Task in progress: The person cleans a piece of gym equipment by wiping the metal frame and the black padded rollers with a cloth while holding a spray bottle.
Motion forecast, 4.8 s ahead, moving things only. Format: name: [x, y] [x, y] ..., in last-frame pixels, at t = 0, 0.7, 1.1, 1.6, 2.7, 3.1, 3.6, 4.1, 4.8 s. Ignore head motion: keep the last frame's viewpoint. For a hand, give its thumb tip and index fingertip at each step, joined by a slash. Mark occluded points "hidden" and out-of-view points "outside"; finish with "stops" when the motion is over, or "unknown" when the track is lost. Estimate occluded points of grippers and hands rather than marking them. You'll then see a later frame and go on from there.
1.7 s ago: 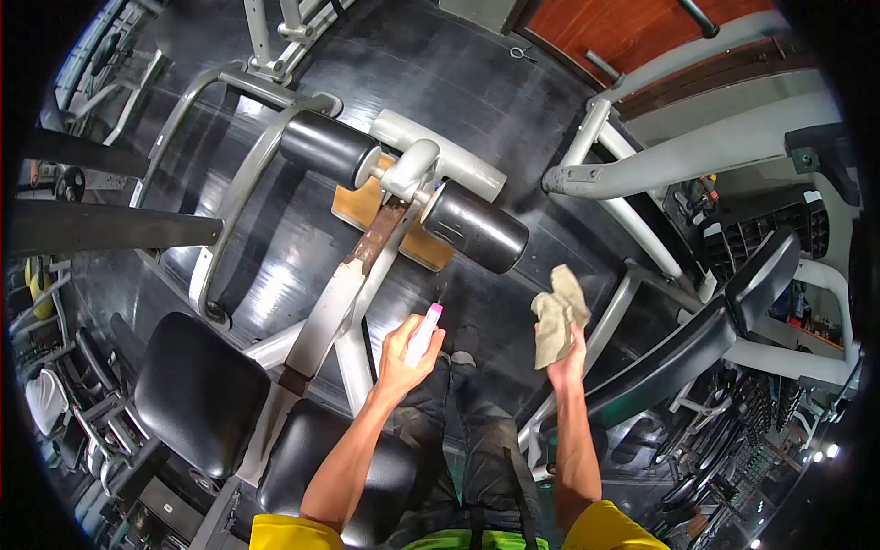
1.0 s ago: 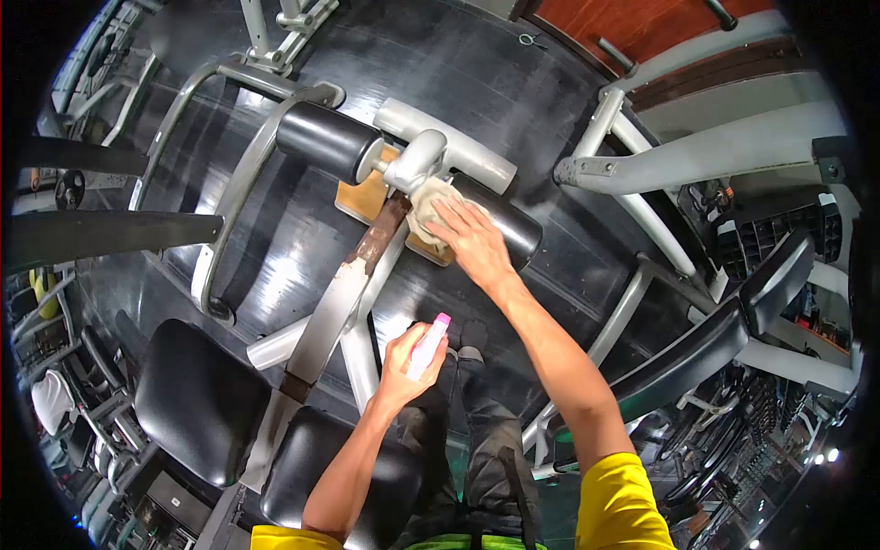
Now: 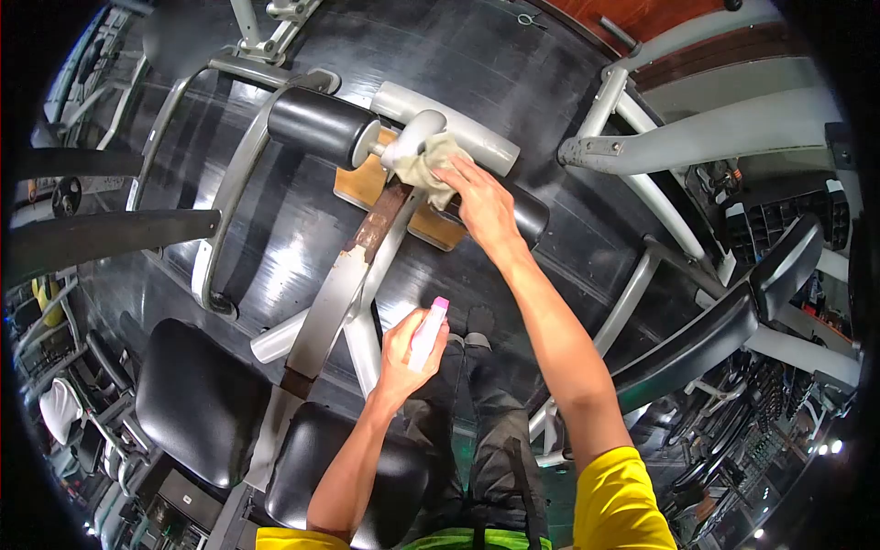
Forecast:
beige cleaning cloth: [432, 168] [468, 142] [463, 167] [558, 222] [531, 211] [435, 180] [570, 241] [466, 165] [576, 231]
right hand: [472, 197]/[441, 170] [502, 168]/[490, 143] [500, 197]/[476, 169] [577, 245]/[570, 224] [546, 236]/[546, 203] [464, 200]/[434, 178] [584, 256]/[582, 228] [478, 164]/[498, 131] [587, 221]/[582, 210]

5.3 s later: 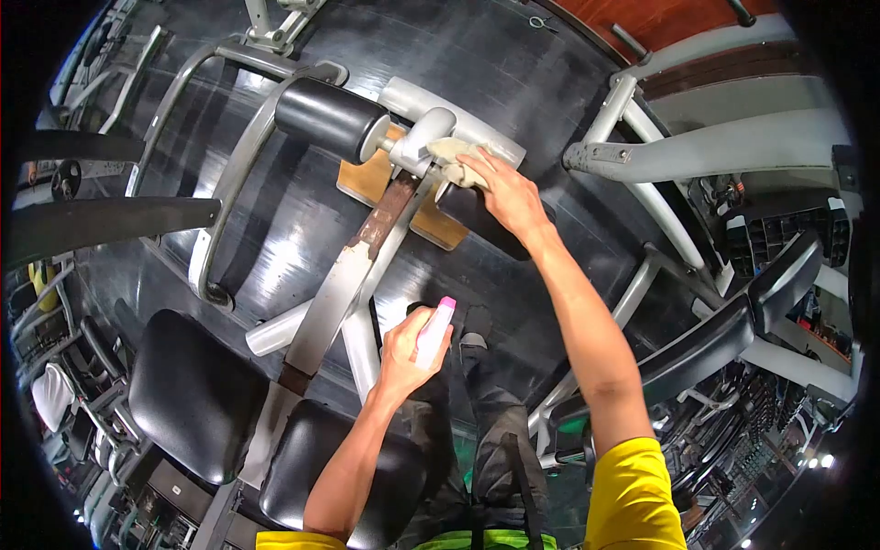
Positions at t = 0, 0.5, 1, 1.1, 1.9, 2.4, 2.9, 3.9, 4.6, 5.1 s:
beige cleaning cloth: [459, 161] [568, 194] [507, 196] [542, 222] [531, 226] [595, 292] [603, 196] [518, 175] [590, 259] [477, 160]
white spray bottle with pink nozzle: [435, 331] [436, 340] [439, 282] [436, 273] [447, 272] [451, 292] [451, 309] stops
left hand: [445, 326]/[440, 318] [455, 330]/[454, 325] [460, 282]/[455, 276] [459, 275]/[455, 270] [466, 273]/[462, 269] [466, 291]/[456, 289] [470, 308]/[465, 305] [467, 308]/[465, 303] [461, 307]/[455, 303] [460, 304]/[456, 302]
right hand: [484, 185]/[463, 152] [581, 215]/[576, 184] [529, 233]/[511, 195] [562, 256]/[548, 223] [525, 265]/[530, 230] [595, 300]/[601, 285] [603, 207]/[609, 190] [547, 215]/[525, 173] [601, 270]/[598, 242] [503, 193]/[484, 166]

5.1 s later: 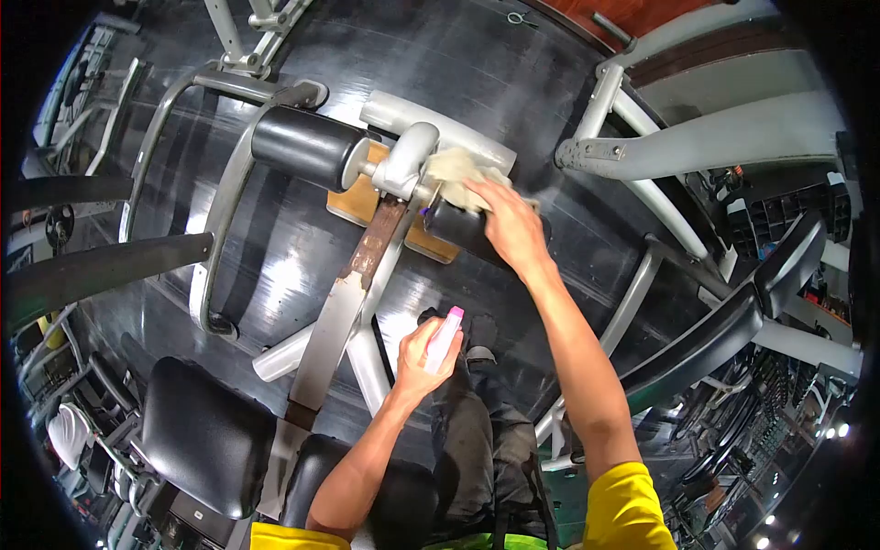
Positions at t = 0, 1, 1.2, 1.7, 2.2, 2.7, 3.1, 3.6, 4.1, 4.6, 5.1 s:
beige cleaning cloth: [463, 177] [543, 211] [565, 234] [529, 263] [604, 246] [496, 264] [516, 217] [537, 235] [442, 196] [587, 234] [539, 229]
right hand: [494, 210]/[471, 184] [564, 241]/[552, 217] [572, 230]/[570, 215] [541, 300]/[534, 268] [610, 257]/[621, 242] [515, 288]/[497, 281] [566, 248]/[533, 215] [568, 263]/[541, 241] [480, 215]/[447, 197] [604, 252]/[597, 228] [549, 267]/[539, 238]

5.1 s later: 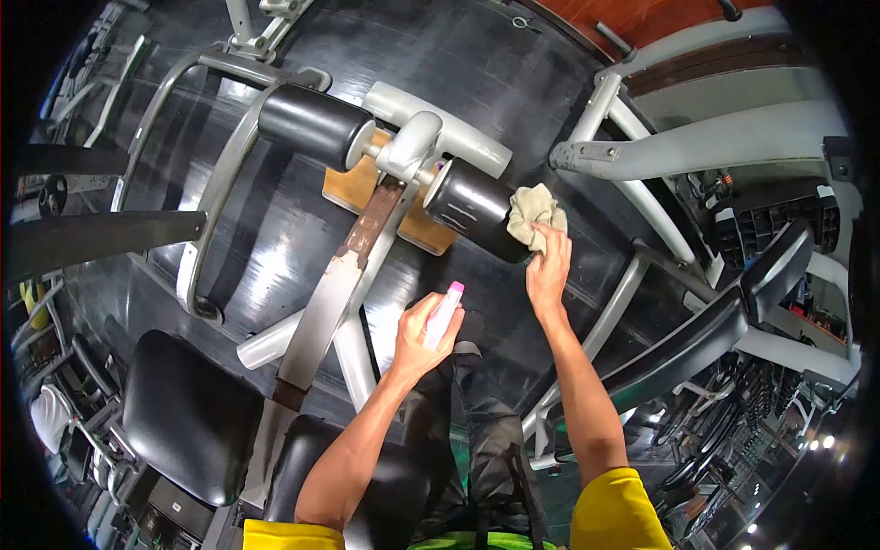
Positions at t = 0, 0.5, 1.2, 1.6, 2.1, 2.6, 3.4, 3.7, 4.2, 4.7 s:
beige cleaning cloth: [535, 217] [447, 184] [528, 176] [467, 181] [579, 205] [516, 207] [449, 147] [507, 168] [526, 242] [467, 161]
white spray bottle with pink nozzle: [443, 315] [439, 312] [441, 314] [437, 311] [439, 313] [434, 311] [429, 307] [431, 307] [427, 305] [433, 308]
left hand: [459, 308]/[455, 306] [457, 306]/[453, 304] [459, 307]/[453, 304] [455, 305]/[451, 301] [457, 307]/[452, 303] [453, 304]/[449, 300] [448, 303]/[444, 297] [448, 301]/[443, 297] [444, 298]/[440, 294] [451, 301]/[446, 297]
right hand: [543, 255]/[535, 225] [465, 214]/[441, 184] [531, 220]/[529, 185] [489, 210]/[471, 178] [573, 231]/[581, 202] [527, 246]/[514, 205] [454, 158]/[454, 148] [510, 181]/[515, 173] [543, 282]/[528, 246] [473, 202]/[459, 168]

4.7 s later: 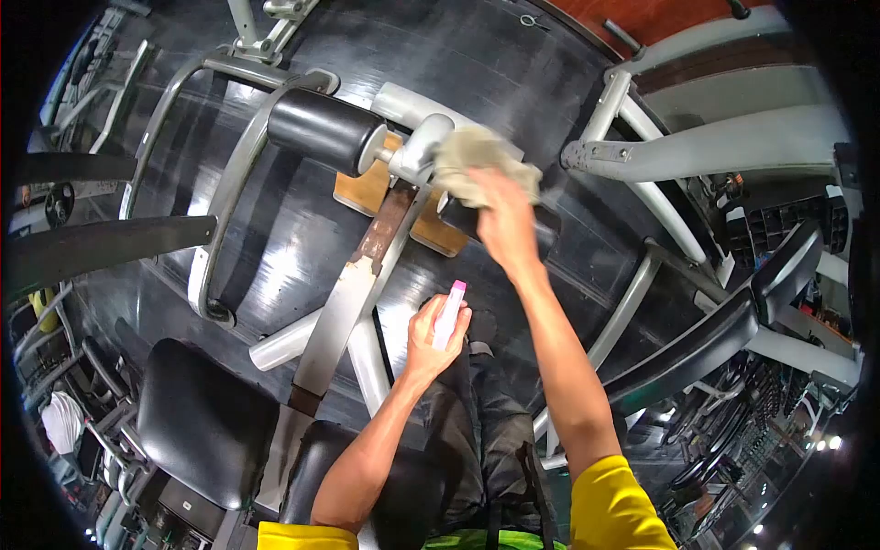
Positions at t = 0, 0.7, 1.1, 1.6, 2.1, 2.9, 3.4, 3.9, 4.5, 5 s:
beige cleaning cloth: [481, 166] [592, 243] [449, 145] [573, 253] [500, 201] [576, 246] [475, 190] [580, 264] [492, 159] [562, 228]
right hand: [487, 207]/[473, 174] [602, 254]/[604, 239] [485, 181]/[468, 159] [587, 258]/[581, 243] [518, 179]/[533, 153] [574, 248]/[579, 234] [457, 202]/[459, 171] [599, 250]/[590, 245] [489, 159]/[500, 168] [563, 210]/[565, 212]

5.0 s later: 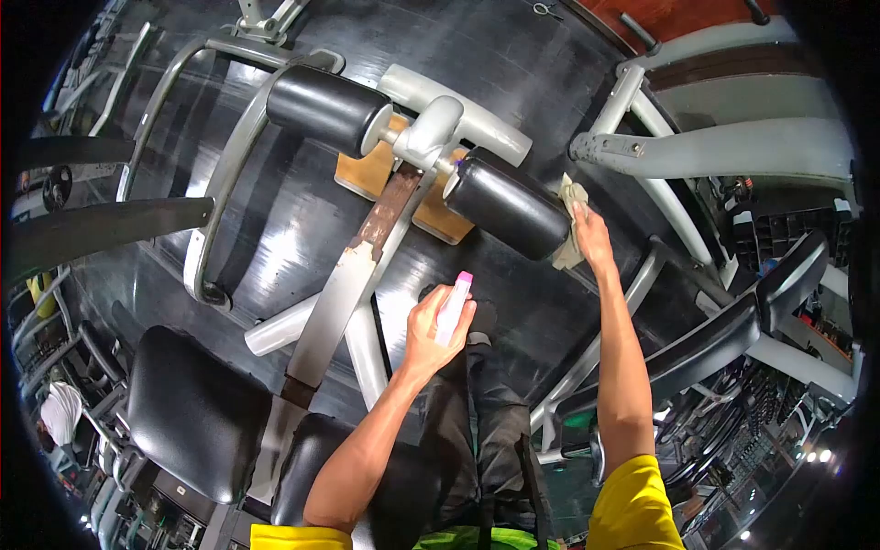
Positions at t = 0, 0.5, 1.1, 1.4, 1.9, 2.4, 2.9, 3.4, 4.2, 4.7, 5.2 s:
beige cleaning cloth: [571, 220] [529, 153] [531, 155] [531, 153] [530, 153] [468, 91] [418, 121] [415, 163] [414, 125] [413, 113] [432, 107]
white spray bottle with pink nozzle: [452, 307] [445, 307] [412, 260] [416, 229] [424, 215] [416, 243] [378, 285] [380, 274] [371, 271] [375, 273] [373, 279]
left hand: [470, 300]/[465, 296] [460, 299]/[455, 295] [429, 246]/[424, 249] [434, 223]/[427, 226] [442, 208]/[435, 211] [439, 229]/[431, 224] [401, 269]/[397, 261] [398, 256]/[395, 250] [393, 253]/[387, 247] [398, 254]/[391, 249] [398, 264]/[391, 255]
right hand: [574, 202]/[574, 204] [523, 160]/[535, 157] [530, 156]/[542, 153] [535, 154]/[542, 155] [532, 158]/[543, 156] [468, 93]/[475, 86] [410, 150]/[409, 120] [400, 191]/[398, 156] [408, 162]/[406, 142] [416, 121]/[427, 112] [436, 105]/[449, 113]

